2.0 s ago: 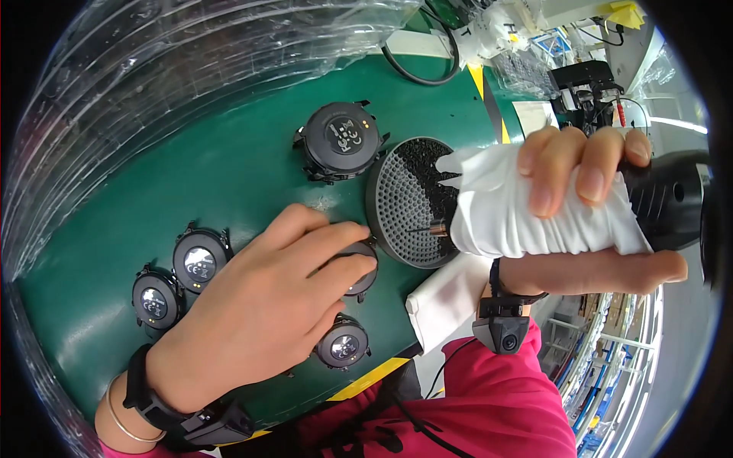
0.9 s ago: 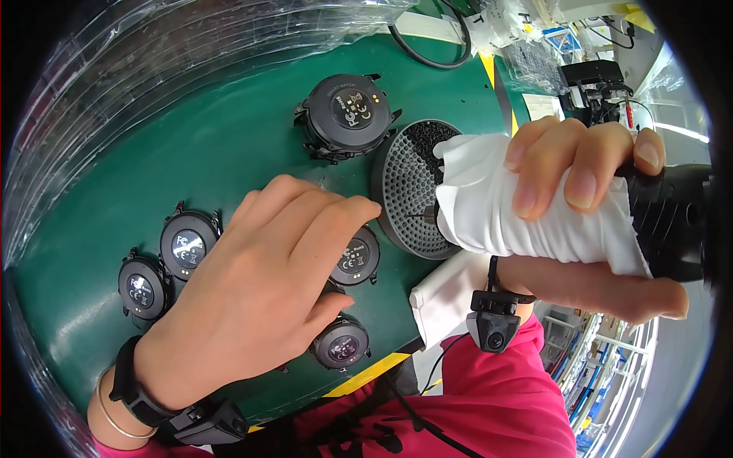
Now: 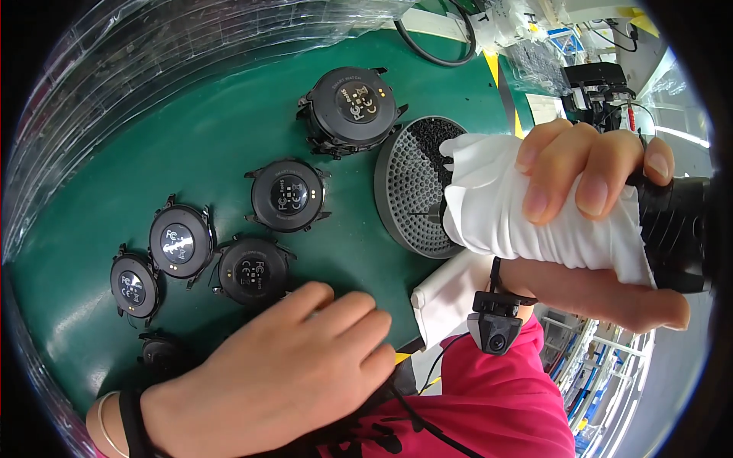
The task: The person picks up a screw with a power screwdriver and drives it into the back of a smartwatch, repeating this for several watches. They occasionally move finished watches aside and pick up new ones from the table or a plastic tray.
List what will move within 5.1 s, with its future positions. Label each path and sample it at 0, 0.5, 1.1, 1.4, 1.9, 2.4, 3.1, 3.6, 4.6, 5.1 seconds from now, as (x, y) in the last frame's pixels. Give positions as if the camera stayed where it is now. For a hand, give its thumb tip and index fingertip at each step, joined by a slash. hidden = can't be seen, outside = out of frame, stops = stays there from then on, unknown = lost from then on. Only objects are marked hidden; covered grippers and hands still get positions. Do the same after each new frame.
power screwdriver wrapped in white cloth: (564, 210) (568, 215) (563, 242) (554, 247) (558, 244) (549, 239) (559, 134) (555, 135) stops
black round smartwatch body: (349, 304) (358, 266) (366, 265) (365, 261) (364, 265) (361, 261) (365, 262) (364, 262) (370, 260) (377, 250)
left hand: (335, 374)/(382, 340) (335, 305)/(378, 268) (336, 299)/(374, 271) (348, 302)/(373, 270) (348, 300)/(360, 281) (353, 301)/(369, 274) (346, 301)/(370, 273) (348, 303)/(370, 276) (360, 292)/(374, 268) (367, 281)/(384, 256)
right hand: (639, 378)/(665, 170) (655, 369)/(679, 179) (665, 377)/(683, 220) (658, 390)/(675, 228) (685, 317)/(666, 190) (693, 306)/(654, 177) (636, 104)/(592, 74) (635, 103)/(588, 76) (632, 103)/(583, 73) (624, 101)/(576, 73)

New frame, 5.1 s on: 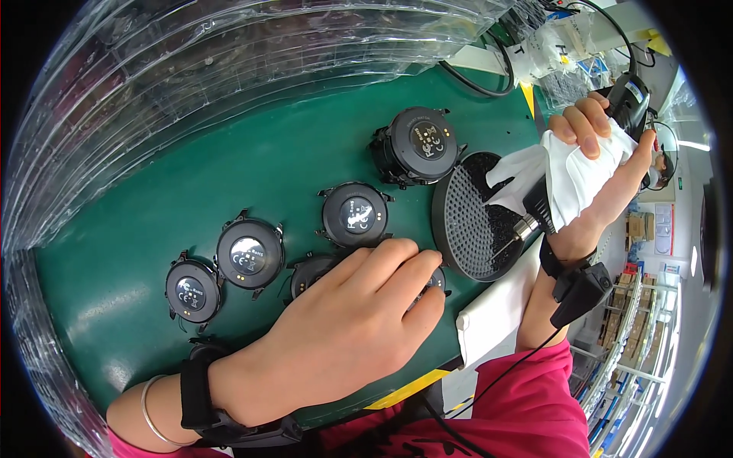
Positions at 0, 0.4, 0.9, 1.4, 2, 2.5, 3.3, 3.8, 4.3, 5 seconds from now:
power screwdriver wrapped in white cloth: (581, 168) (578, 163) (577, 167) (575, 185) (586, 255) (573, 317) (569, 303) (596, 249) (581, 255) (580, 294)
black round smartwatch body: (419, 285) (423, 278) (429, 269) (419, 276) (387, 311) (397, 305) (410, 289) stops
left hand: (408, 314)/(425, 291) (412, 306)/(431, 282) (414, 301)/(437, 276) (400, 312)/(428, 285) (367, 347)/(394, 321) (381, 341)/(397, 318) (397, 326)/(415, 298) (388, 348)/(418, 300) (376, 344)/(418, 293) (381, 345)/(406, 310)
right hand: (649, 130)/(605, 105) (645, 125)/(601, 104) (652, 140)/(606, 107) (676, 185)/(614, 120) unknown

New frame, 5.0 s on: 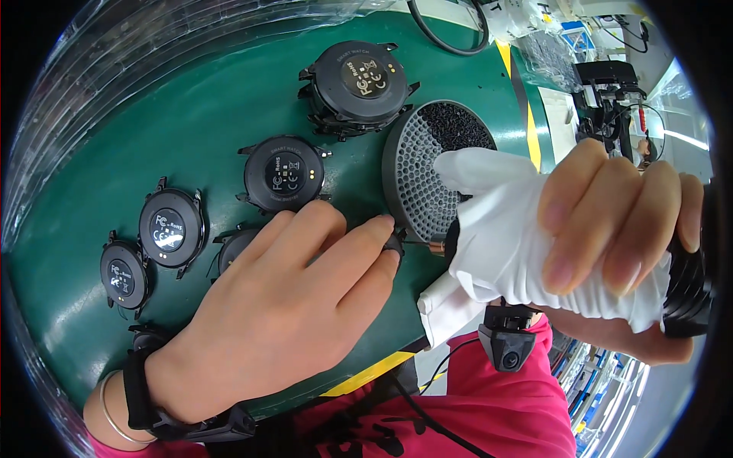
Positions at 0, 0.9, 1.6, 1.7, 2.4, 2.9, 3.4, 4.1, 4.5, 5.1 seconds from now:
power screwdriver wrapped in white cloth: (573, 246) (566, 237) (559, 235) (562, 232) (566, 218) (573, 183) (576, 194) (582, 202) (571, 211) (561, 237)
black round smartwatch body: (371, 248) (385, 233) (388, 224) stops
left hand: (344, 309)/(369, 267) (362, 284)/(394, 239) (370, 282)/(395, 239) (371, 283)/(395, 240) (366, 288)/(393, 245) (363, 278)/(405, 233) (354, 273)/(396, 235) (355, 277)/(399, 233) (359, 275)/(387, 239) (365, 272)/(399, 233)
right hand: (660, 400)/(688, 254) (599, 432)/(641, 332) (644, 398)/(659, 252) (651, 388)/(664, 238) (661, 362)/(659, 198) (675, 319)/(668, 148) (669, 349)/(669, 157) (658, 342)/(664, 177) (671, 357)/(665, 196) (626, 410)/(652, 245)

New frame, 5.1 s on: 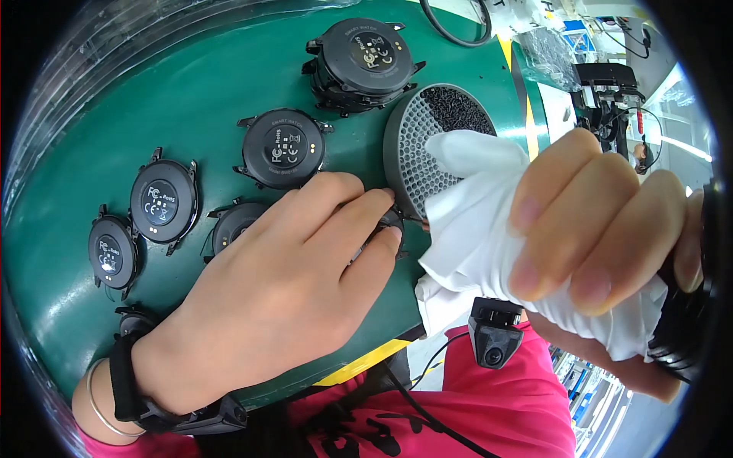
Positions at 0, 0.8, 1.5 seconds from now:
power screwdriver wrapped in white cloth: (561, 254) (573, 196) (586, 225)
left hand: (345, 276)/(381, 237) (335, 288)/(375, 237) (333, 285)/(368, 227)
right hand: (613, 443)/(665, 276) (669, 356)/(677, 164) (660, 354)/(684, 223)

